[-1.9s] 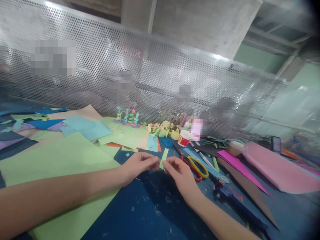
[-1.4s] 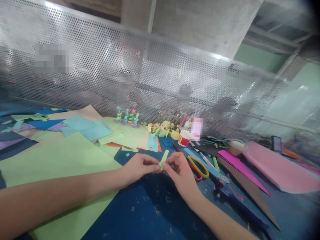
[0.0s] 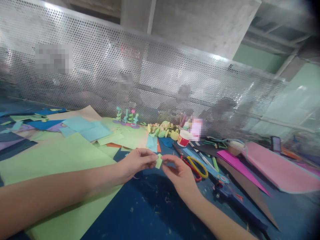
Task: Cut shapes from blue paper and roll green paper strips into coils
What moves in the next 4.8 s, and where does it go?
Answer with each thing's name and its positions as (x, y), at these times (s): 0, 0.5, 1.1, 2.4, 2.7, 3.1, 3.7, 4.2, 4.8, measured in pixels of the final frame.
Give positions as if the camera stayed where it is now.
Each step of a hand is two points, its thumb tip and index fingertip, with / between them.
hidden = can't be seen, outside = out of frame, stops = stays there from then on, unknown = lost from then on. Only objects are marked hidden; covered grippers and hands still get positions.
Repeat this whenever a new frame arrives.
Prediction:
left hand: (159, 157)/(157, 159) (160, 155)/(156, 161) (160, 159)/(157, 164) (161, 161)/(162, 157) stops
right hand: (163, 165)/(162, 159) (162, 166)/(162, 164) (162, 164)/(167, 163) (163, 166)/(164, 158) (164, 164)/(163, 161) (165, 164)/(167, 160) (164, 162)/(164, 161) (164, 163)/(166, 164) (164, 162)/(167, 161)

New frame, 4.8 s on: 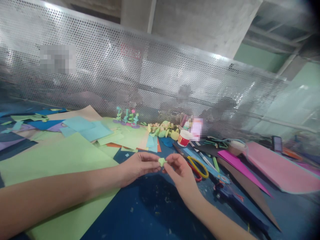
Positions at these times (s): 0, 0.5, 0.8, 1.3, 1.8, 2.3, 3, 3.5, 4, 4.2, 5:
left hand: (162, 163)/(162, 161) (161, 162)/(162, 163) (161, 161)/(161, 161) (161, 163)/(162, 163) (161, 161)/(160, 163) (160, 160)/(162, 161) (161, 163)/(165, 161) (162, 166)/(166, 164) (163, 169)/(166, 161) (162, 167)/(165, 160) (165, 175)/(170, 165)
right hand: (164, 162)/(167, 161) (161, 165)/(163, 162) (162, 165)/(163, 161) (163, 164)/(163, 161) (161, 165)/(163, 161) (161, 166)/(161, 167) (164, 165)/(163, 165) (164, 169)/(163, 169) (166, 167)/(166, 167) (165, 166)/(165, 165) (167, 171)/(167, 173)

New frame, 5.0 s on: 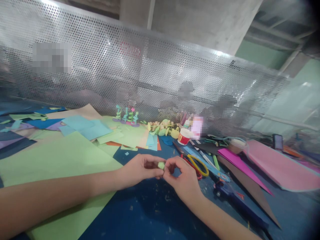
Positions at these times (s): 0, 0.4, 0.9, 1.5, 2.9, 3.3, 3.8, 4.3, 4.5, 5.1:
left hand: (164, 173)/(170, 164) (162, 165)/(166, 157) (164, 171)/(166, 163) (160, 164)/(161, 158) (161, 167)/(162, 158) (161, 171)/(163, 163) (161, 169)/(163, 161) (161, 168)/(163, 159) (161, 169)/(162, 160) (160, 165)/(162, 158)
right hand: (167, 170)/(167, 171) (166, 164)/(165, 165) (167, 171)/(168, 173) (166, 163)/(163, 161) (165, 166)/(164, 165) (166, 169)/(165, 170) (166, 166)/(165, 167) (167, 166)/(165, 166) (166, 166)/(165, 167) (165, 164)/(163, 164)

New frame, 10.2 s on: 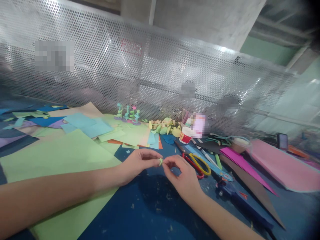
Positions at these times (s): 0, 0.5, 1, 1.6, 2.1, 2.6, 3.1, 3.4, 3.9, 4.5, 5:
right hand: (166, 165)/(164, 166) (167, 167)/(166, 167) (165, 167)/(164, 168) (166, 164)/(164, 163) (167, 167)/(165, 169) (166, 162)/(165, 161) (165, 162)/(163, 158) (166, 161)/(162, 159) (164, 163)/(162, 156) (164, 162)/(159, 158) (164, 162)/(163, 162)

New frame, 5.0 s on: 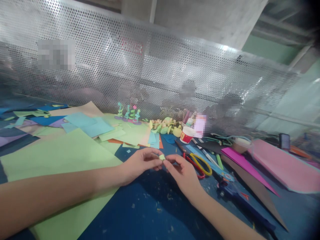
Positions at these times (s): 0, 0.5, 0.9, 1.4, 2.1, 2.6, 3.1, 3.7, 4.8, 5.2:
small light green paper strip: (162, 157) (162, 158) (163, 160) (162, 163) (162, 161) (161, 160) (161, 158) (161, 160) (162, 165) (161, 161)
left hand: (164, 162)/(163, 157) (162, 158)/(164, 159) (164, 163)/(165, 156) (164, 167)/(167, 163) (162, 162)/(164, 161) (161, 162)/(163, 160) (161, 162)/(161, 155) (159, 164)/(163, 158) (161, 170)/(165, 165) (162, 165)/(162, 160)
right hand: (164, 162)/(163, 162) (166, 162)/(166, 159) (166, 161)/(164, 159) (163, 162)/(166, 164) (163, 162)/(163, 162) (164, 162)/(164, 161) (164, 162)/(166, 161) (165, 161)/(165, 162) (167, 169)/(166, 170) (167, 164)/(165, 163)

